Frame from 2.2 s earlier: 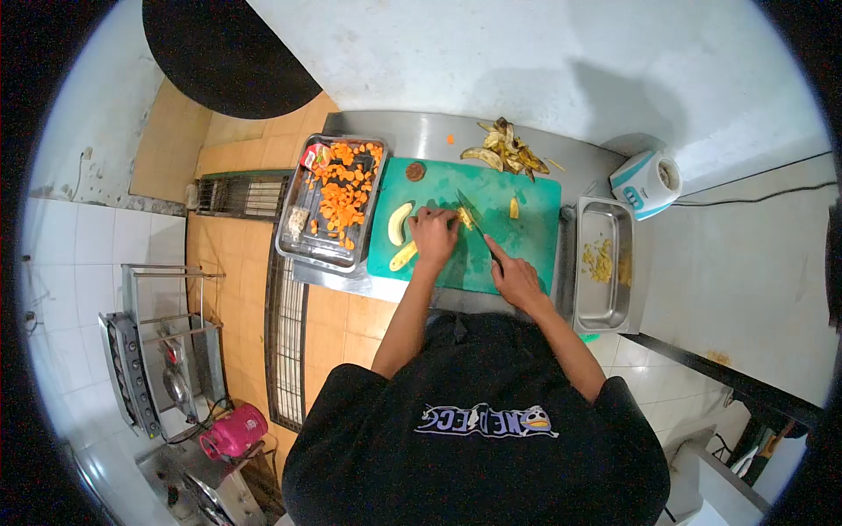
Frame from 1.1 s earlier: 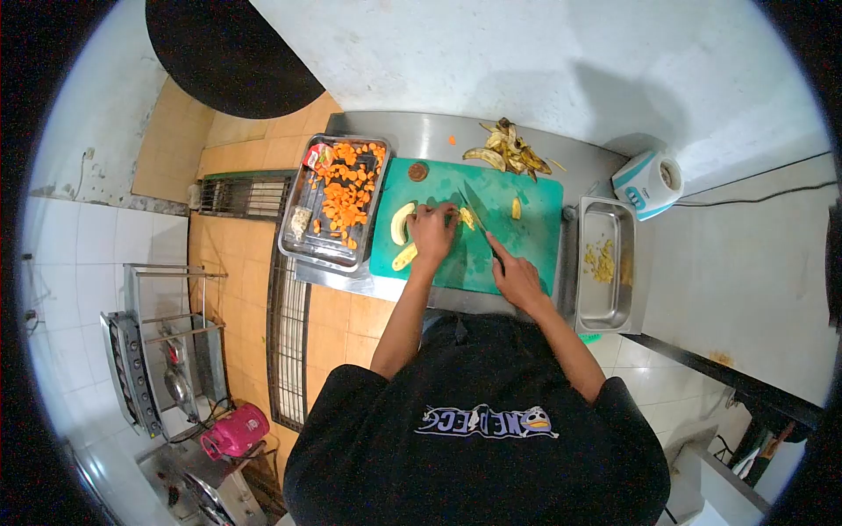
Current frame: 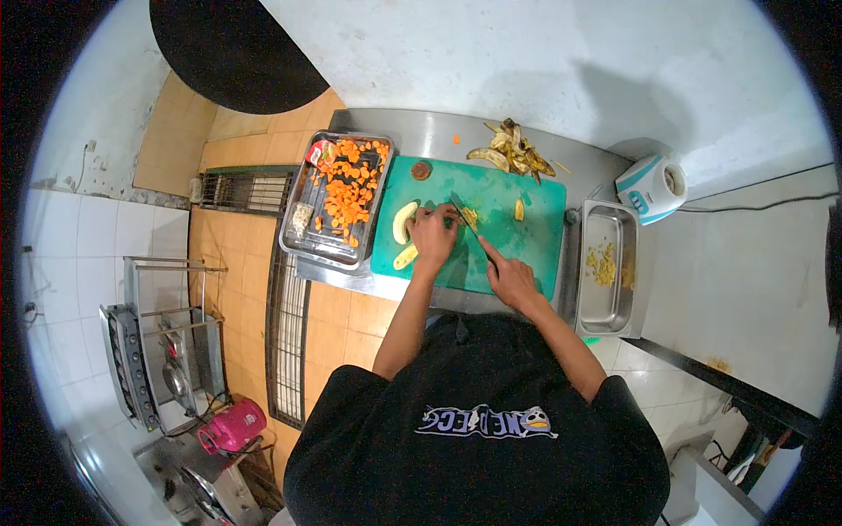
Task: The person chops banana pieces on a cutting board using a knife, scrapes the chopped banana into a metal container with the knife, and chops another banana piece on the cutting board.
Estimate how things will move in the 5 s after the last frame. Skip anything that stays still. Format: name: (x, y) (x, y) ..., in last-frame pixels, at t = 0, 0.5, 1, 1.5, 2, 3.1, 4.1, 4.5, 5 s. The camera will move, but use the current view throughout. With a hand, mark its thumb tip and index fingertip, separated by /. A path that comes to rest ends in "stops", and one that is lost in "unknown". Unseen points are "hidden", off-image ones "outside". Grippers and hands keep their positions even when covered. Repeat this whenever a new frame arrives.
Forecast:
black-handled kitchen knife: (475, 233) (485, 235) (503, 231) (489, 240) (505, 240) (487, 247) (505, 261) (503, 248) (504, 249)
left hand: (454, 222)/(452, 210) (450, 233)/(450, 207) (478, 236)/(454, 203) (488, 250)/(477, 216) (490, 236)/(486, 205) (391, 219)/(454, 204) (386, 224)/(434, 209) (398, 221)/(437, 209) (482, 244)/(470, 211)
right hand: (489, 266)/(482, 236) (498, 270)/(492, 239) (510, 257)/(510, 234) (501, 273)/(496, 249) (523, 278)/(513, 256) (508, 273)/(504, 250) (523, 287)/(521, 278) (522, 284)/(520, 262) (525, 285)/(520, 262)

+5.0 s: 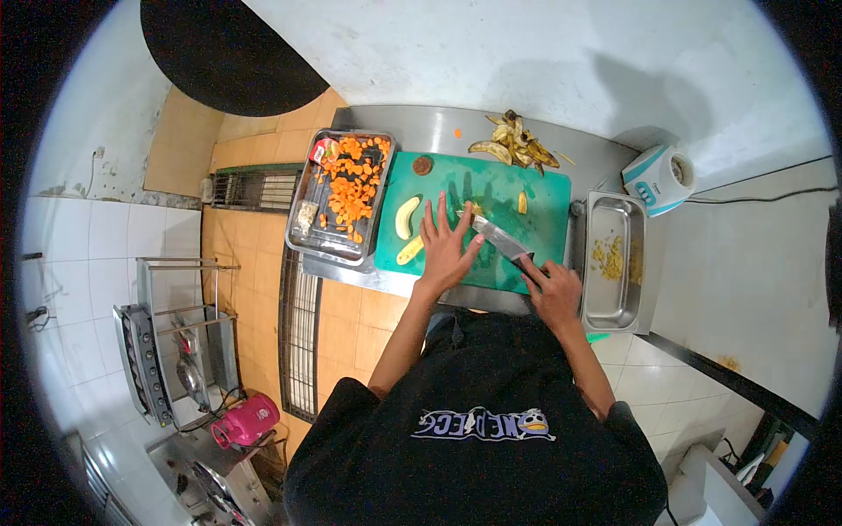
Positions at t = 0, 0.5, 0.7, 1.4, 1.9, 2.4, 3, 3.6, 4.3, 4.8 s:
black-handled kitchen knife: (505, 243) (512, 241) (509, 236) (499, 235) (487, 246) (491, 237) (477, 248) (490, 265) (494, 251) (490, 248)
left hand: (482, 238)/(469, 206) (484, 231)/(472, 196) (465, 215)/(450, 187) (396, 208)/(463, 194) (393, 212)/(463, 199) (390, 212)/(464, 202) (399, 222)/(461, 204) (458, 225)/(416, 184) (457, 219)/(401, 186) (456, 215)/(419, 188)
right hand: (527, 280)/(521, 256) (534, 278)/(528, 254) (533, 279)/(531, 254) (518, 264)/(519, 260) (511, 271)/(513, 266) (510, 270)/(509, 271) (504, 273)/(505, 271) (506, 284)/(500, 296) (508, 271)/(506, 288) (509, 268)/(504, 283)

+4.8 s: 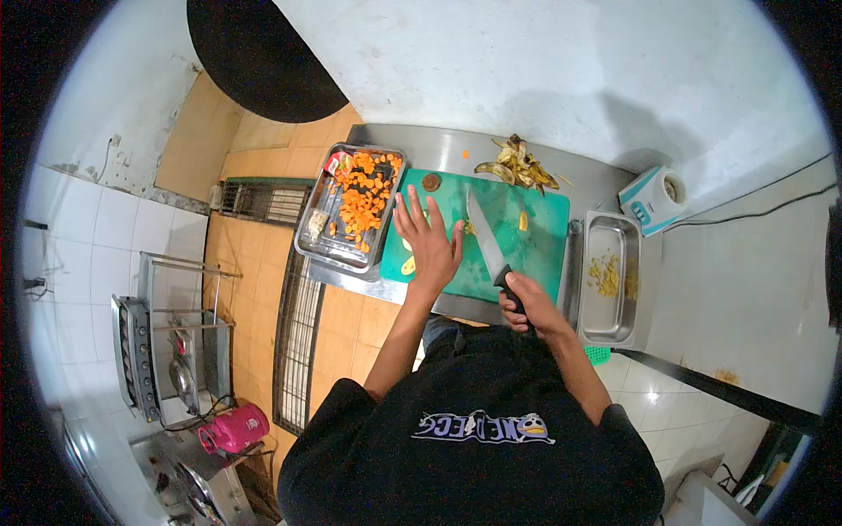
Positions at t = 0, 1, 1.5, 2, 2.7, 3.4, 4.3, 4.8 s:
black-handled kitchen knife: (492, 254) (499, 230) (499, 245) stops
left hand: (461, 223)/(429, 194) (471, 225)/(424, 179) (456, 215)/(423, 192) (466, 220)/(454, 219) (469, 225)/(465, 219) (462, 223)/(444, 187) (474, 229)/(429, 184) (471, 237)/(430, 190)
right hand: (509, 272)/(504, 287) (515, 262)/(518, 261) (514, 266)/(505, 273) (515, 259)/(510, 274) (514, 260)/(509, 273) (514, 262)/(505, 262) (507, 265)/(492, 265) (510, 262)/(501, 268)

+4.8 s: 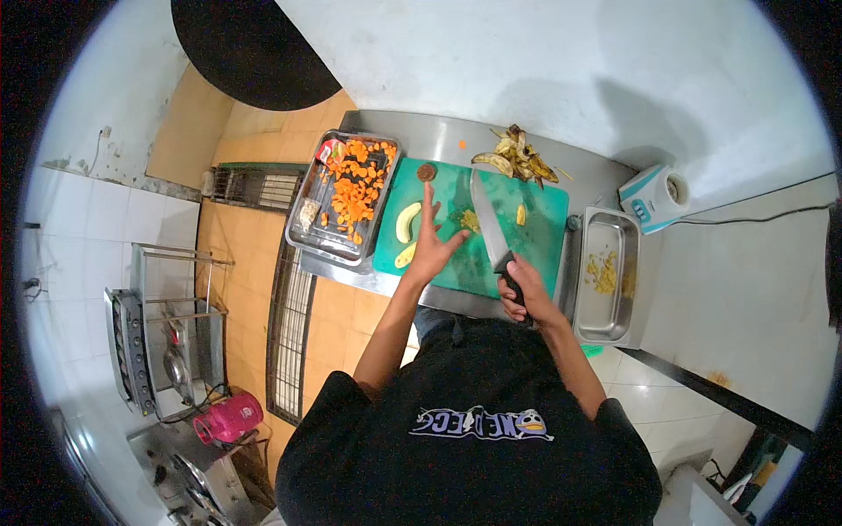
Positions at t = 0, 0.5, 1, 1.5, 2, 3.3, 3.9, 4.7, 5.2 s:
black-handled kitchen knife: (495, 242) (504, 247) (498, 241) (471, 239) (483, 245) (629, 289) (635, 277) (671, 336) (631, 279)
left hand: (467, 233)/(425, 183) (457, 241)/(441, 206) (475, 232)/(452, 196) (456, 233)/(423, 194) (440, 246)/(395, 209) (589, 299)/(585, 273) (584, 291)/(580, 266) unknown
right hand: (508, 262)/(498, 266) (512, 272)/(520, 246) (503, 268)/(508, 241) (476, 269)/(481, 241) (499, 264)/(492, 245) (631, 327)/(635, 301) (644, 306)/(643, 288) (670, 360)/(672, 343) (640, 289)/(637, 299)

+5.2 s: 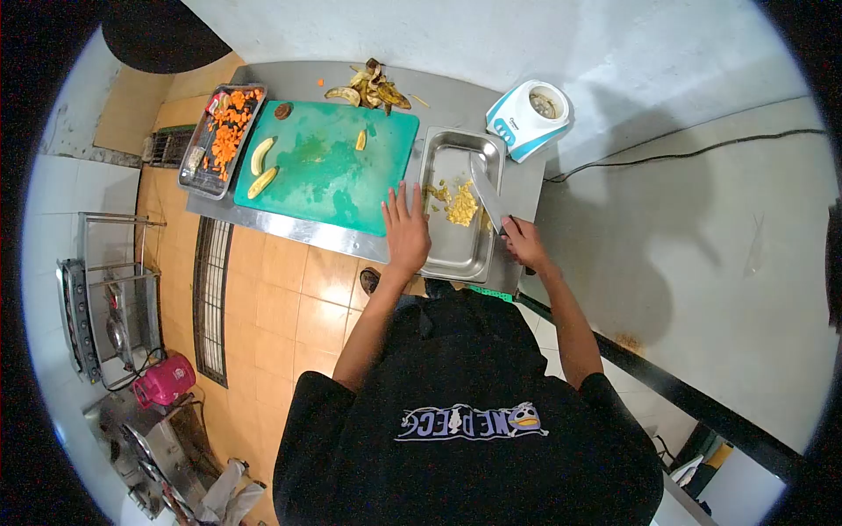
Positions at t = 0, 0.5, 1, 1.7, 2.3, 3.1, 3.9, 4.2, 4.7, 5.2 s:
black-handled kitchen knife: (492, 208) (548, 282) (364, 160) (305, 194) (290, 184) (289, 179) (323, 183) (304, 169) (304, 169) (343, 197)
left hand: (423, 216)/(413, 184) (426, 217)/(413, 184) (333, 183)/(319, 157) (285, 171)/(286, 146) (272, 167)/(273, 144) (267, 165)/(270, 143) (254, 157)/(255, 138) stops
right hand: (503, 219)/(505, 233) (550, 300)/(546, 316) (379, 185)/(388, 155) (309, 214)/(313, 192) (294, 206)/(299, 181) (294, 200)/(297, 177) (319, 208)/(331, 189) (306, 194)/(313, 171) (304, 194)/(313, 172) (335, 223)/(347, 201)

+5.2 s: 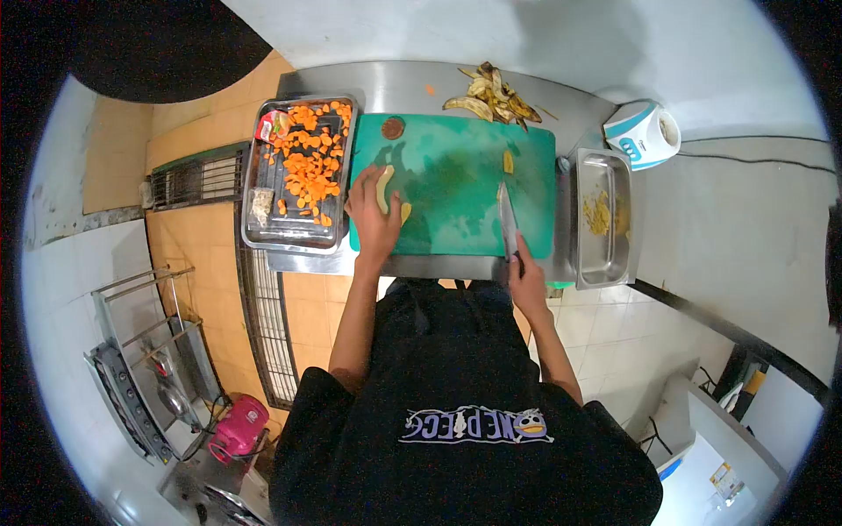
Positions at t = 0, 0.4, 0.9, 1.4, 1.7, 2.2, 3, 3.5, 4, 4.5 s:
black-handled kitchen knife: (509, 229) (495, 215) (483, 215) (591, 227) (643, 231) (653, 253) (669, 250) (596, 274) (570, 241) (514, 211)
short banana piece: (508, 160) (508, 160) (508, 160) (508, 160) (508, 160) (508, 160) (508, 160) (508, 160) (514, 166) (469, 182)
left hand: (395, 195)/(383, 169) (402, 197)/(390, 168) (390, 206)/(373, 183) (518, 240)/(507, 213) (594, 255)/(584, 226) (581, 249)/(576, 227) (583, 247)/(576, 226) (543, 205)/(533, 186) (507, 172)/(507, 160) (461, 191)/(466, 179)
right hand: (509, 258)/(514, 232) (499, 243)/(504, 215) (485, 248)/(487, 221) (604, 254)/(602, 229) (659, 255)/(655, 237) (667, 275)/(662, 262) (674, 268)/(665, 271) (620, 295)/(614, 284) (577, 276)/(572, 278) (522, 244)/(522, 249)

